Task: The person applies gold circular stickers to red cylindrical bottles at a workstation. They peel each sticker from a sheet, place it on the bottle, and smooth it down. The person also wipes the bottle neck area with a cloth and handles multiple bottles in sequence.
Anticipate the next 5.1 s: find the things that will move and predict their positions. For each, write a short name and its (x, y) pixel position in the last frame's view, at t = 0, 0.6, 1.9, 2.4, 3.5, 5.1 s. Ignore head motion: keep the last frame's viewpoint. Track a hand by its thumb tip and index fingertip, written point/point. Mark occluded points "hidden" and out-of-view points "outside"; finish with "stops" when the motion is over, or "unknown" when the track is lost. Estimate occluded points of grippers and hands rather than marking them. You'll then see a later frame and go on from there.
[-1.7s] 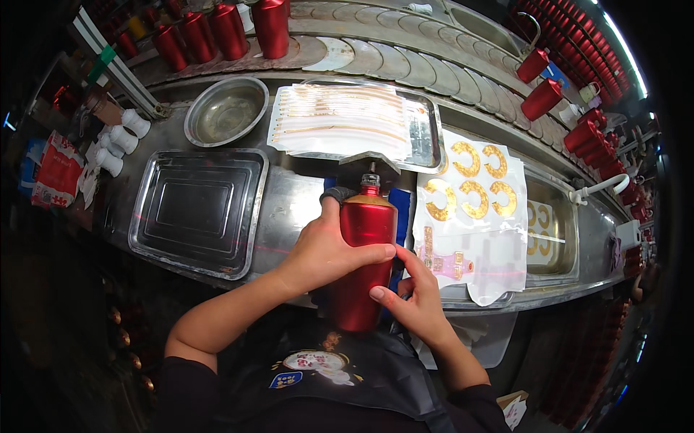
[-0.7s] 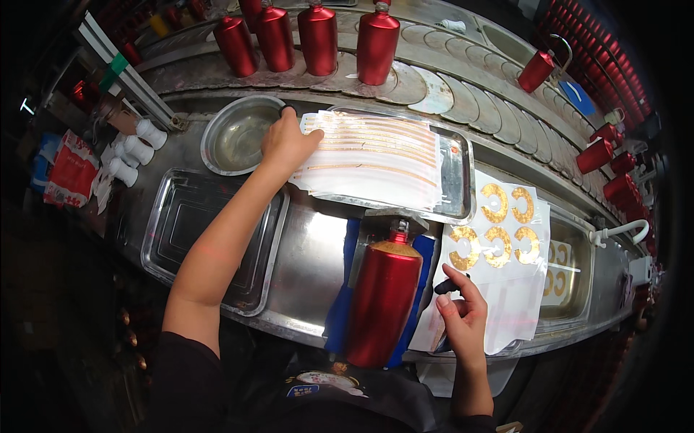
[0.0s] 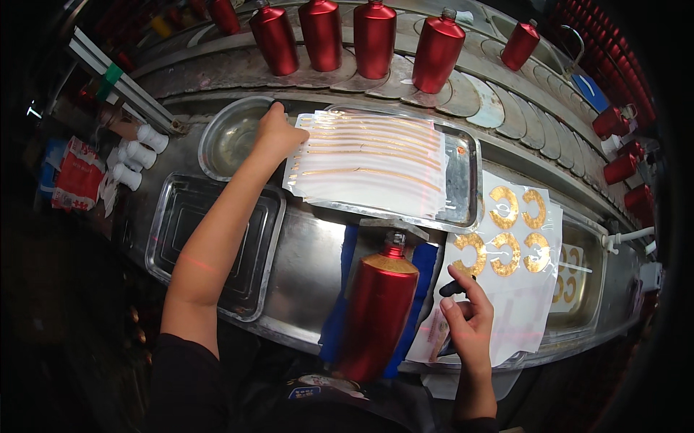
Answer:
thin gold decal strip: hidden (367, 134) (432, 336) (376, 359) (385, 364) (389, 368)
blue scraper card: (447, 346) (450, 346) (475, 391) (409, 403) (414, 405) (415, 409)
left hand: (301, 135)/(285, 117) (299, 136)/(280, 118) (394, 334)/(408, 284) (349, 352)/(339, 349) (362, 357)/(351, 300) (366, 363)/(355, 305)
right hand: (442, 305)/(450, 272) (448, 301)/(459, 265) (468, 340)/(463, 342) (399, 365)/(406, 369) (411, 367)/(414, 372) (416, 370)/(418, 376)

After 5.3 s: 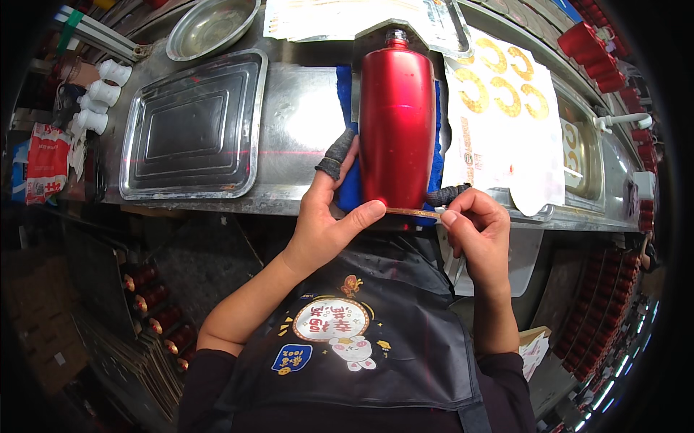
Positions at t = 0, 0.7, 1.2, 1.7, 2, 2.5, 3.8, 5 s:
red bottle: (397, 124) (397, 125) (396, 124) (392, 125) (392, 125) (392, 124) (387, 125) (382, 125)
thin gold decal strip: (411, 212) (407, 213) (406, 211) (404, 209) (403, 208) (410, 209) (399, 213) (390, 216)
left hand: (382, 205)/(352, 139) (373, 199)/(351, 139) (375, 221)/(363, 171) (358, 235)/(359, 209) (355, 232)/(361, 209) (353, 226)/(382, 206) (346, 228)/(357, 204) (349, 231)/(351, 200)
right hand: (444, 213)/(449, 220) (447, 213)/(451, 221) (444, 210)/(449, 219) (439, 210)/(445, 218) (437, 209)/(443, 217) (431, 208)/(439, 215) (438, 222)/(446, 226) (428, 228)/(436, 229)

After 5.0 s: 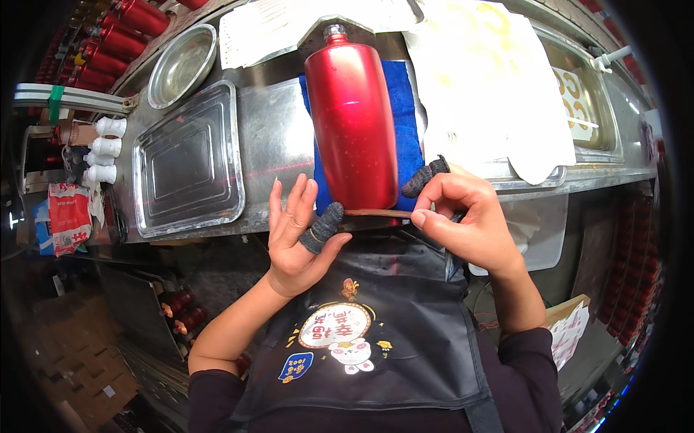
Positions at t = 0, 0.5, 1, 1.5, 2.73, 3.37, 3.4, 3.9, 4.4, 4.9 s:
thin gold decal strip: (378, 212) (391, 205) (378, 207) (381, 209) (375, 216) (367, 209) (363, 210) (371, 214) (383, 207) (384, 206)
blue scraper card: (451, 265) (451, 248) (441, 249) (454, 256) (456, 269) (443, 246) (443, 245) (453, 267) (449, 248) (438, 246)
left hand: (345, 233)/(337, 204) (345, 225)/(360, 208) (368, 207)/(364, 169) (341, 233)/(339, 210) (342, 237)/(331, 206) (366, 221)/(376, 197) (367, 217)/(375, 189) (342, 236)/(329, 208) (342, 228)/(348, 209) (371, 210)/(374, 176)
right hand: (417, 217)/(427, 217) (420, 202)/(429, 202) (407, 209)/(413, 205) (420, 214)/(430, 209) (420, 222)/(428, 219) (409, 203)/(419, 203) (408, 204)/(417, 204) (415, 219)/(422, 216) (413, 204)/(422, 204) (401, 206)/(407, 204)

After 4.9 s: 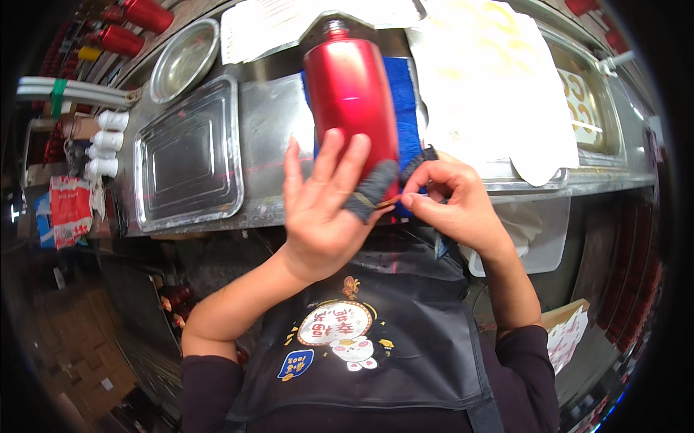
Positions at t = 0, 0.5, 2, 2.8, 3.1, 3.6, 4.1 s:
thin gold decal strip: (388, 202) (375, 208) (358, 209) (374, 208) (380, 204) (361, 209) (371, 206)
blue scraper card: (442, 245) (448, 257) (443, 248) (442, 259) (440, 250) (431, 257) hidden
left hand: (375, 207)/(378, 172) (340, 232)/(337, 200) (366, 216)/(373, 190) (340, 225)/(336, 194) (343, 221)/(358, 207) (357, 215)/(333, 166) (338, 231)/(321, 193)
right hand: (406, 204)/(412, 202) (412, 209)/(419, 208) (404, 201)/(410, 202) (405, 208)/(412, 208) (400, 204)/(409, 204) (398, 205)/(403, 199) (353, 206)/(397, 165)

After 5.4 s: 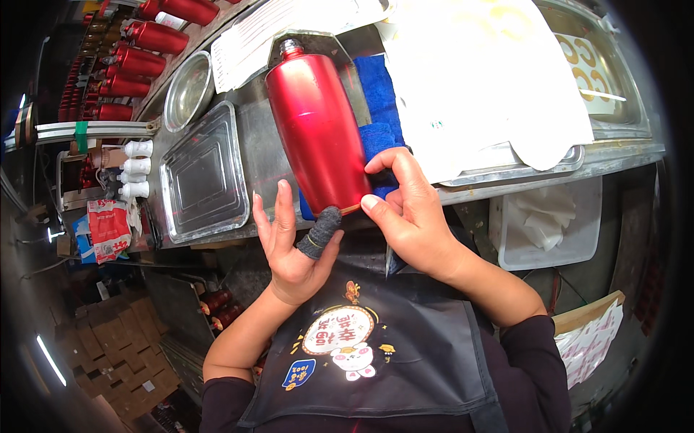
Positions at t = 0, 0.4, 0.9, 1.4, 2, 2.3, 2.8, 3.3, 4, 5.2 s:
red bottle: (319, 131) (325, 129) (318, 115) (324, 109) (346, 117) (338, 116) (334, 122) (329, 127) stops
thin gold decal strip: (350, 208) (353, 209) hidden hidden (361, 198) (356, 194) (354, 200) (349, 204) (349, 204) hidden
sheet of gold C-shaped stickers: (452, 27) (452, 27) (452, 27) (452, 27) (452, 27) (452, 27) (452, 27) (452, 27) (463, 27) outside
blue scraper card: (394, 262) (395, 268) (412, 249) hidden hidden hidden (530, 198) (524, 194) (524, 18) hidden
left hand: (332, 236)/(331, 211) (335, 232)/(339, 210) (351, 209)/(348, 198) (362, 184)/(355, 136) (354, 193)/(329, 155) (353, 187)/(348, 153) (361, 210)/(334, 156) (336, 194)/(305, 140) (263, 146)/(266, 124) (280, 51)/(296, 55)
right hand: (364, 203)/(372, 174) (367, 204)/(377, 170) (396, 191)/(388, 166) (390, 225)/(375, 209) (406, 218)/(394, 199) (384, 234)/(363, 218) (526, 137)/(523, 122) (507, 136)/(507, 123) outside unknown

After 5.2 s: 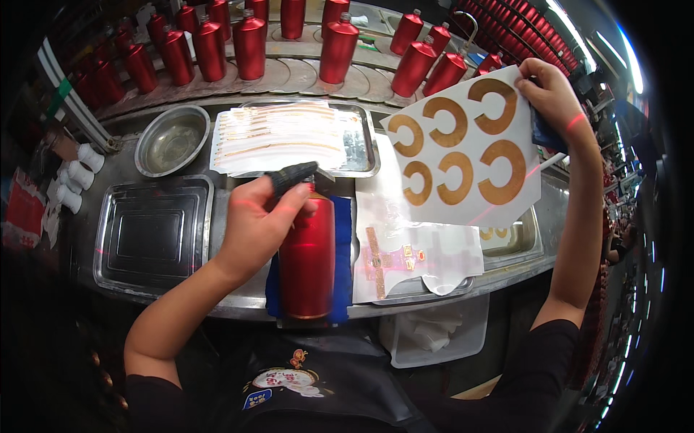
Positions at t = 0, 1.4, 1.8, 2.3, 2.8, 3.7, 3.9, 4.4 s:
sheet of gold C-shaped stickers: (464, 149) (165, 221) (159, 223) (159, 224) (140, 227) (121, 240) stops
blue scraper card: (547, 132) (229, 200) (238, 200) (446, 190) (510, 254) (489, 236) (483, 238) hidden
left hand: (305, 190)/(310, 195) (110, 235)/(108, 220) (107, 233)/(105, 226) (108, 237)/(101, 226) (118, 221)/(114, 212) (104, 244)/(98, 237) (121, 239)/(107, 247) (114, 247)/(105, 241)
right hand: (517, 79)/(519, 81) (213, 183)/(216, 179) (208, 179)/(210, 168) (424, 129)/(421, 104) (516, 234)/(520, 231) (486, 222)/(499, 225) (481, 223)/(492, 224) (487, 221)/(487, 227)

